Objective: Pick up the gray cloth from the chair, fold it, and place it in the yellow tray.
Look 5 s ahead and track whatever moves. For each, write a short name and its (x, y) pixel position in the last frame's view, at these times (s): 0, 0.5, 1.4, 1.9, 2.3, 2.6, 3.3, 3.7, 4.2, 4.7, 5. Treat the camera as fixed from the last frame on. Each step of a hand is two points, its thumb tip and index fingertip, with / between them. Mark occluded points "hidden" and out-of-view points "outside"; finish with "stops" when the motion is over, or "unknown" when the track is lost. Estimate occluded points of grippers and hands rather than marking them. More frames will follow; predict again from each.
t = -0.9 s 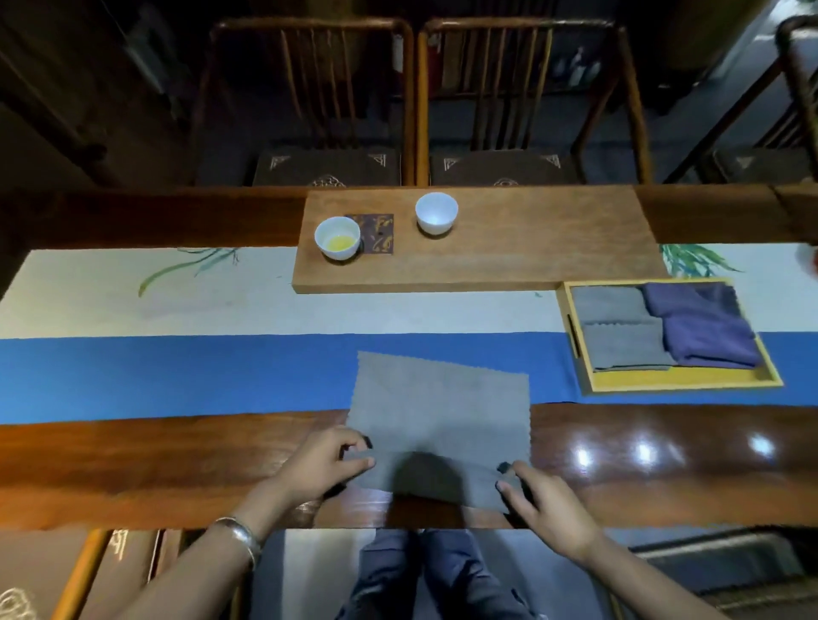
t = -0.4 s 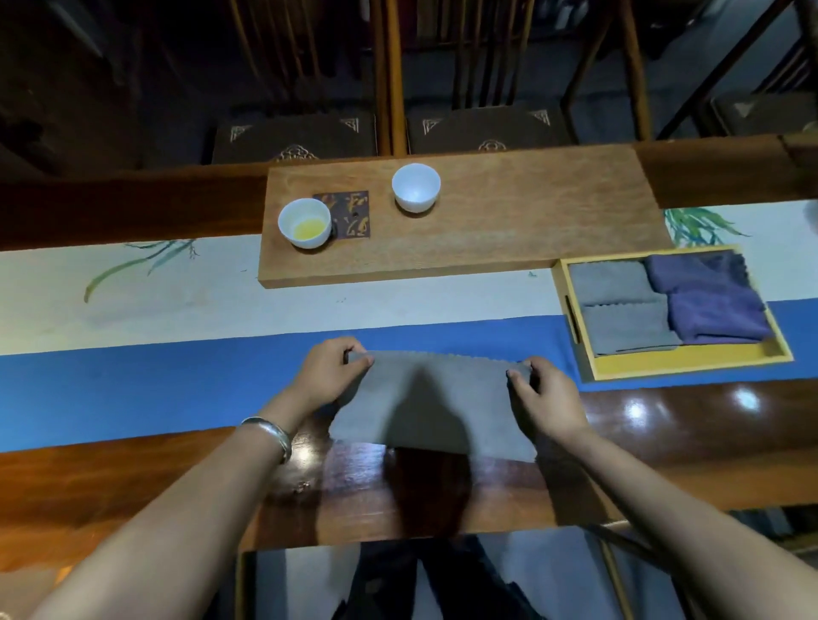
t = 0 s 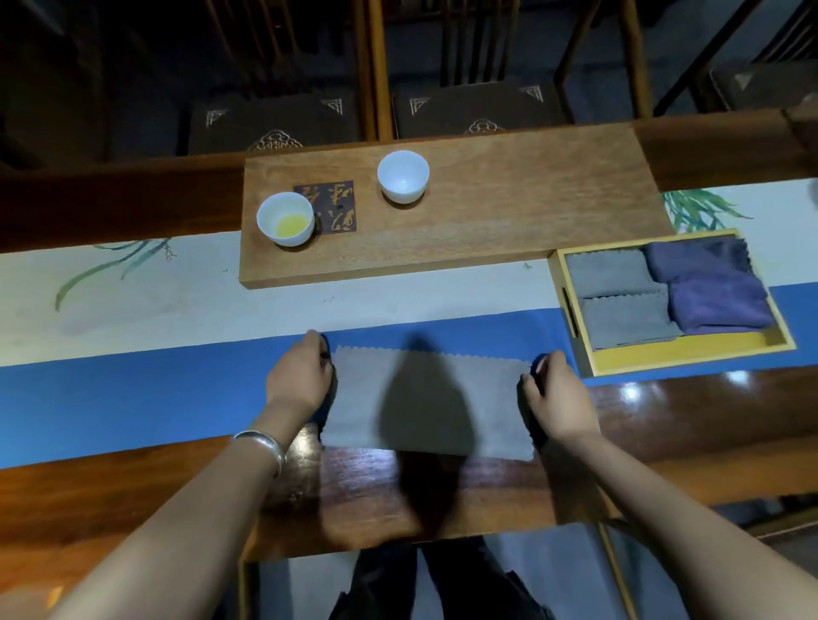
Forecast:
gray cloth with zigzag edges: (428, 403) (428, 403) (424, 408) (424, 407) (425, 409) (426, 408) (513, 407) (491, 412) (544, 402) (664, 300) (690, 281)
left hand: (325, 358)/(319, 355) (343, 442)/(345, 420) (336, 383)/(327, 396) (306, 378)/(304, 391) (348, 410)/(326, 427) (341, 403)/(331, 395) (480, 395)/(497, 409) (475, 411)/(445, 407) (527, 383)/(529, 385) (626, 281)/(607, 291) (647, 268)/(636, 284)
right hand: (527, 374)/(540, 378) (504, 459)/(508, 437) (511, 388)/(521, 390) (537, 391)/(544, 387) (443, 414)/(434, 402) (432, 428)/(428, 407) (511, 414)/(510, 414) (520, 426)/(539, 442) (577, 414)/(571, 418) (711, 310)/(724, 319) (731, 279)/(757, 285)

